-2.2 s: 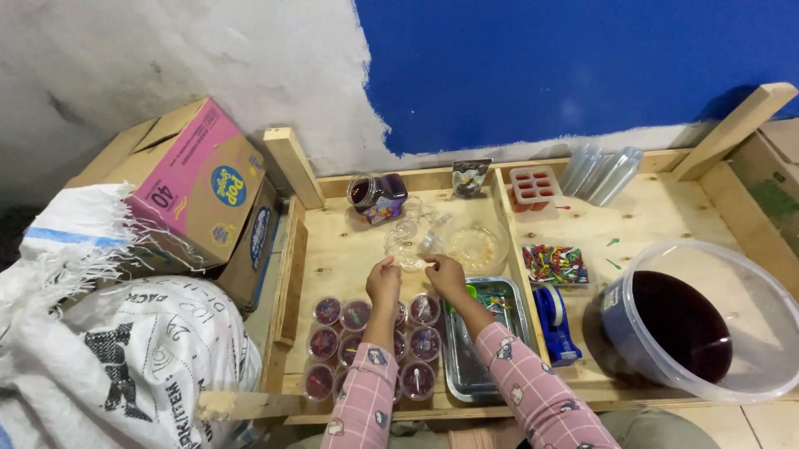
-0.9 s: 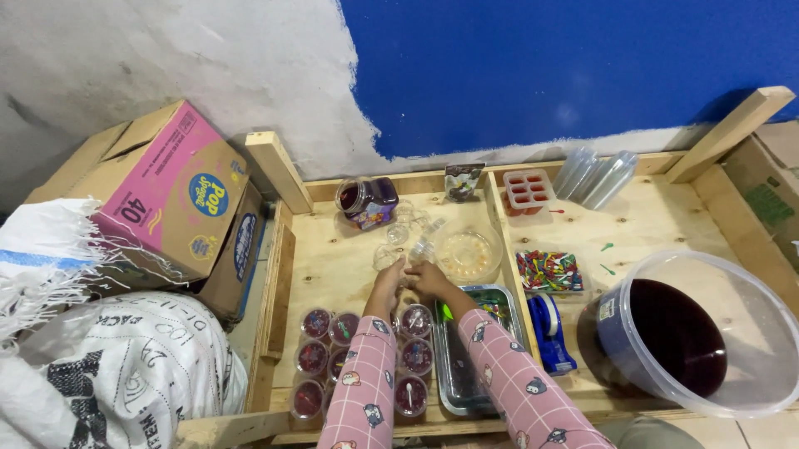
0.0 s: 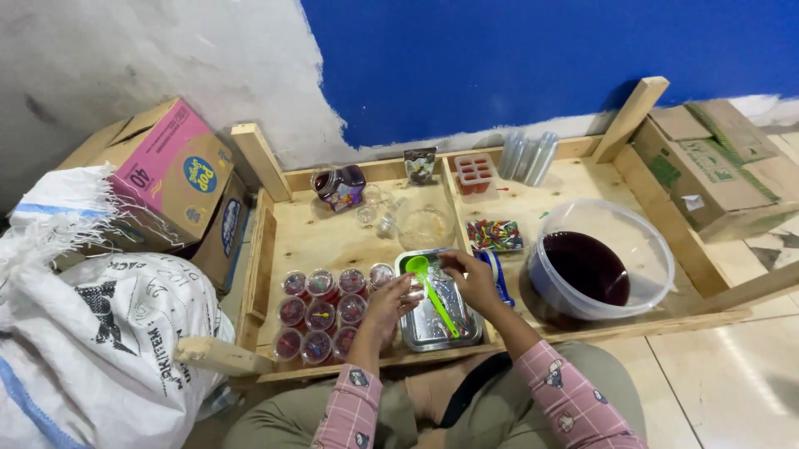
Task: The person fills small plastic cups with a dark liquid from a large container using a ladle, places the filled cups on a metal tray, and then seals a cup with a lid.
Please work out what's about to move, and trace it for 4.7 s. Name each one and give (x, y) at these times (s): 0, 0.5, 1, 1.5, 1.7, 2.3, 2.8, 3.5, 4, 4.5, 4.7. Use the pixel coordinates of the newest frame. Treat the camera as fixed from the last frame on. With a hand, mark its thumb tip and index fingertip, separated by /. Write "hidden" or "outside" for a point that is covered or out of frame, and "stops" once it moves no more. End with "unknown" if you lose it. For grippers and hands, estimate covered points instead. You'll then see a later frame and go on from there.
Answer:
green plastic ladle: (428, 287) (428, 287) (428, 287) (424, 283) (422, 279) (436, 276) (484, 257) (594, 245) (588, 282) (582, 246) (592, 263)
small clear plastic cup with hinged lid: (413, 286) (429, 309) (424, 321) (424, 319) (422, 318) (423, 314) (431, 303) (468, 311) (474, 307) (469, 296) (469, 297)
left hand: (408, 275)/(410, 272) (414, 301)/(418, 291) (406, 310)/(414, 298) (408, 312)/(416, 300) (408, 311)/(416, 299) (412, 313)/(416, 296) (410, 293)/(423, 284) (451, 300)/(461, 291) (455, 302)/(463, 291) (450, 300)/(455, 285) (449, 299)/(455, 283)
right hand: (442, 271)/(437, 255) (433, 313)/(433, 305) (442, 309)/(451, 310) (440, 318)/(437, 289) (442, 316)/(439, 286) (451, 295)/(453, 296) (512, 274)/(507, 281) (597, 255)/(601, 253) (577, 266)/(593, 283) (590, 266)/(593, 258) (591, 279)/(598, 273)

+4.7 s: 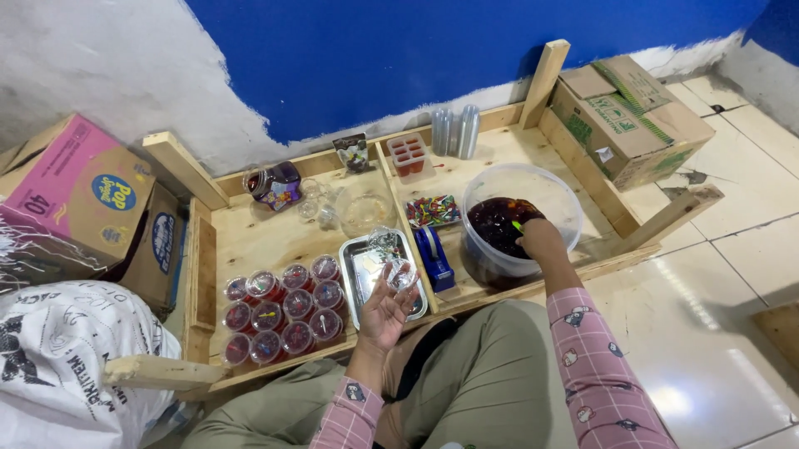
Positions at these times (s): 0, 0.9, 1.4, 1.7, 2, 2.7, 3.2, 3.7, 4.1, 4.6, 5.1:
green plastic ladle: (517, 226) (504, 207) (518, 241) (505, 236) (514, 201) (510, 244) (512, 208) (516, 244) (506, 205) (502, 217) (499, 229)
right hand: (519, 241)/(525, 235) (512, 221)/(518, 208) (525, 232)/(532, 244) (518, 228)/(522, 233) (530, 211)/(534, 210) (518, 233)/(519, 240) (523, 219)/(526, 213) (518, 227)/(524, 237) (518, 216)/(521, 208) (516, 232)/(524, 233) (510, 227)/(510, 219)

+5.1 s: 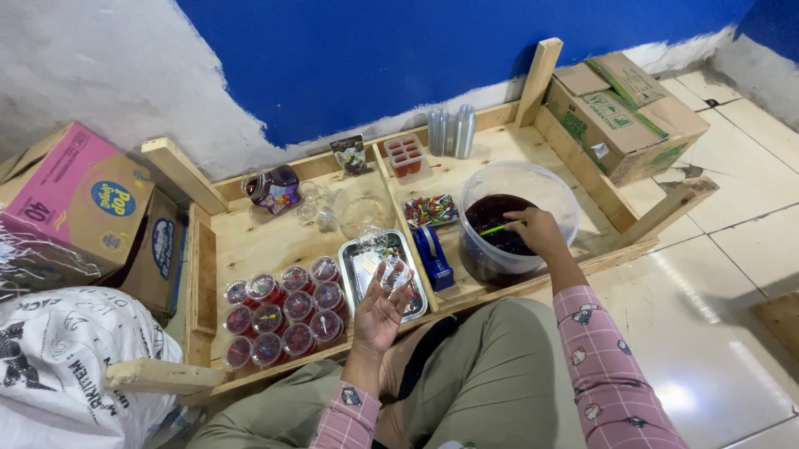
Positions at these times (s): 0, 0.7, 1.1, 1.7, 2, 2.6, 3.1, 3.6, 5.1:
green plastic ladle: (496, 229) (498, 226) (499, 224) (505, 235) (507, 240) (509, 233) (510, 227) (524, 220) (422, 248)
small clear plastic cup with hinged lid: (395, 277) (394, 280) (394, 280) (391, 282) (392, 282) (392, 283) (392, 281) (391, 278) (377, 289)
left hand: (375, 281)/(382, 264) (374, 282)/(381, 265) (374, 285)/(381, 267) (371, 287)/(377, 269) (372, 287)/(379, 269) (372, 287)/(378, 269) (373, 286)/(379, 269) (371, 285)/(378, 268) (361, 291)/(362, 276)
right hand: (507, 227)/(507, 220) (514, 231)/(530, 235) (509, 225)/(509, 216) (511, 231)/(527, 240) (507, 222)/(514, 229) (522, 229)/(526, 231) (516, 214)/(516, 220) (548, 198)/(545, 211) (471, 221)/(457, 234)

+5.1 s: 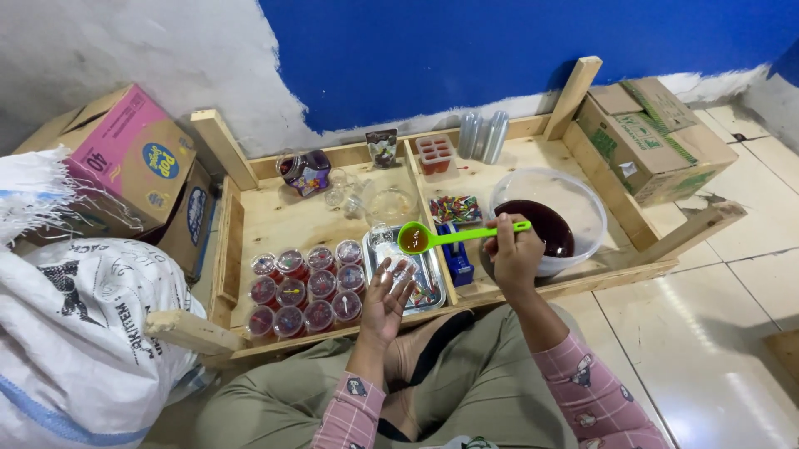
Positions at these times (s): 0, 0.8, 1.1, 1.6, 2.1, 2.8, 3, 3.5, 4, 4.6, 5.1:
green plastic ladle: (454, 236) (442, 249) (442, 248) (435, 252) (422, 269) (551, 202) (551, 218) (539, 239) (556, 229) (518, 230) (455, 259)
right hand: (505, 214)/(490, 226) (482, 238)/(467, 246) (482, 248)/(467, 255) (463, 274)/(456, 272) (444, 314)/(441, 303) (564, 223)/(566, 217) (555, 227)/(559, 223) (563, 234)/(561, 237) (597, 225)/(586, 228) (570, 221)/(558, 227) (495, 255)/(485, 259)

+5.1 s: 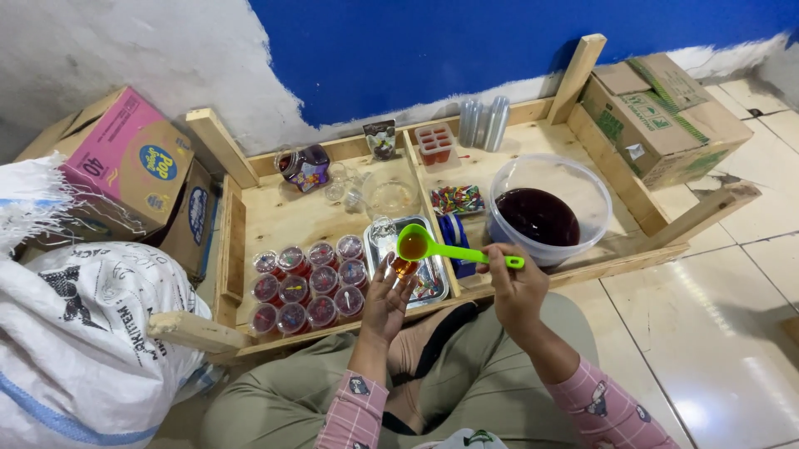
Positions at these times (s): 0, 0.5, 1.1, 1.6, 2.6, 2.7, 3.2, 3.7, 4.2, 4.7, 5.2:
green plastic ladle: (451, 251) (440, 252) (431, 255) (479, 233) (546, 230) (546, 228) (549, 211) (480, 240) (450, 257) (445, 259) (439, 262)
right hand: (491, 245)/(481, 250) (471, 268)/(465, 266) (458, 301)/(454, 291) (528, 249)/(516, 248) (579, 220)/(572, 222) (587, 221)/(578, 221) (600, 206)/(588, 209) (535, 234)/(524, 236) (487, 266)/(476, 268) (475, 287)/(469, 283) (462, 316)/(462, 307)

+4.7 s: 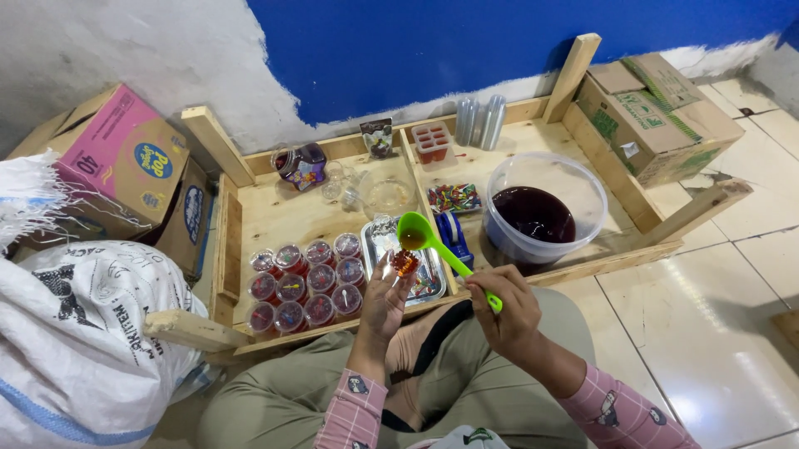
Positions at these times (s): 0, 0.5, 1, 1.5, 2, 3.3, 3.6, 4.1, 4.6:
green plastic ladle: (442, 252) (435, 255) (429, 264) (448, 222) (409, 256) (397, 252) stops
small clear plastic cup with hinged lid: (403, 263) (402, 263) (402, 265) (396, 271) (393, 276) (404, 282) stops
left hand: (391, 268)/(388, 252) (391, 271)/(388, 253) (390, 270)/(388, 253) (384, 276)/(382, 263) (380, 280)/(380, 268) (388, 282)/(395, 271) (384, 279)/(396, 271) (392, 282)/(394, 269) (388, 281)/(390, 267)
right hand: (472, 280)/(466, 275) (458, 309)/(458, 299) (460, 297)/(456, 291) (486, 229)/(478, 229) (427, 264)/(425, 257) (422, 258)/(414, 268) (409, 282)/(415, 276) (407, 284)/(414, 263) (410, 279)/(413, 274)

